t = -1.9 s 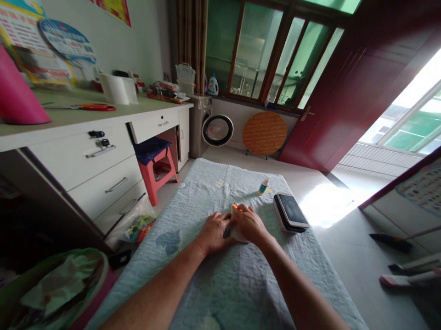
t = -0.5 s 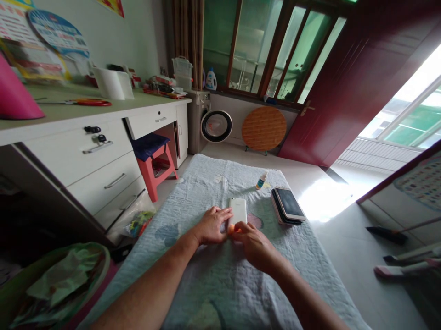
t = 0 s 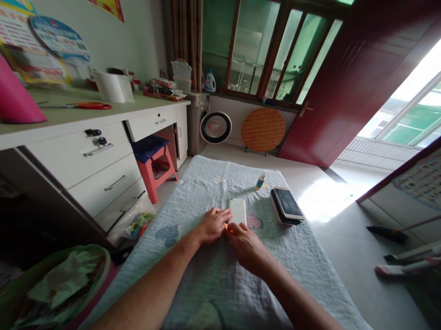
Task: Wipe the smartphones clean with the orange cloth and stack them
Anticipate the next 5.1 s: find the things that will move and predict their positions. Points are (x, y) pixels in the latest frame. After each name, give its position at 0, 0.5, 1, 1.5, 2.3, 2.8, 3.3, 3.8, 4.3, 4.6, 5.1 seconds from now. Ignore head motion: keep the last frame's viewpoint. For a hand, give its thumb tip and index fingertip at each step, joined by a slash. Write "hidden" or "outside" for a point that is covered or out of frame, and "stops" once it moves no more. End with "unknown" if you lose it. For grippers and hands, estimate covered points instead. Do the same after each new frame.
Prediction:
orange cloth: (227, 227) (242, 230) (246, 231) (244, 204) (231, 223) (238, 200) (232, 196) (244, 209) (246, 229) (246, 234) (263, 231)
left hand: (225, 226)/(235, 217) (232, 233)/(235, 217) (231, 233)/(235, 217) (231, 234)/(236, 216) (233, 232)/(233, 215) (231, 234)/(234, 213) (231, 234)/(234, 214) (231, 234)/(234, 214) (231, 233)/(234, 214) (231, 234)/(234, 213) (237, 237)/(233, 215)
right hand: (233, 242)/(225, 240) (250, 240)/(240, 242) (254, 238)/(243, 240) (249, 209)/(241, 205) (240, 235)/(225, 231) (243, 208)/(234, 203) (237, 203)/(230, 200) (246, 214)/(240, 214) (249, 239)/(241, 238) (252, 240)/(244, 240) (266, 227)/(262, 218)

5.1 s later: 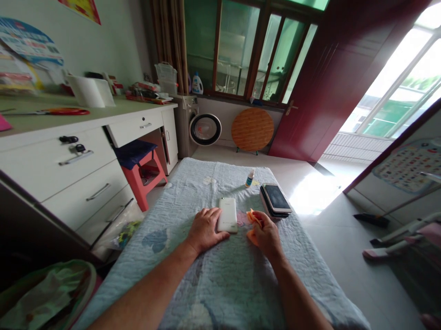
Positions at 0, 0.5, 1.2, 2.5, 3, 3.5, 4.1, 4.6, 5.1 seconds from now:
white smartphone: (227, 214) (228, 215) (229, 211) (226, 208) (229, 204) (229, 210) (229, 209) (244, 205) (273, 193)
orange cloth: (252, 227) (255, 221) (250, 216) (255, 220) stops
left hand: (227, 235)/(223, 214) (232, 235)/(224, 213) (239, 230)/(227, 213) (216, 216)/(218, 203) (224, 218)/(226, 211) (210, 215)/(215, 209) stops
right hand: (255, 222)/(252, 215) (259, 223)/(252, 210) (247, 225)/(246, 216) (232, 222)/(230, 212) (228, 210)/(224, 213) (239, 213)/(235, 209) (222, 222)/(232, 207) (243, 215)/(250, 201) (273, 200)/(279, 192)

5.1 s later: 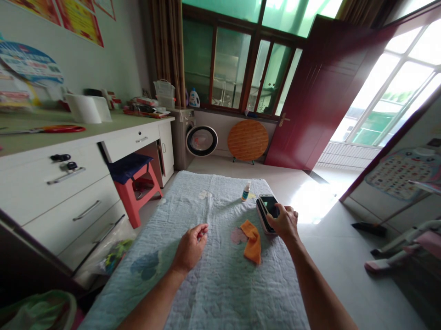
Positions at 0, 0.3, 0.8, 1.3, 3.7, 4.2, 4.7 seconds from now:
left hand: (205, 235)/(209, 226) (210, 235)/(211, 223) (255, 215)/(253, 215) (269, 203)/(271, 210) (229, 233)/(224, 222) (228, 233)/(224, 221) (246, 258)/(247, 242)
right hand: (269, 214)/(275, 205) (268, 216)/(276, 206) (280, 205)/(275, 213) (274, 205)/(272, 214) unknown

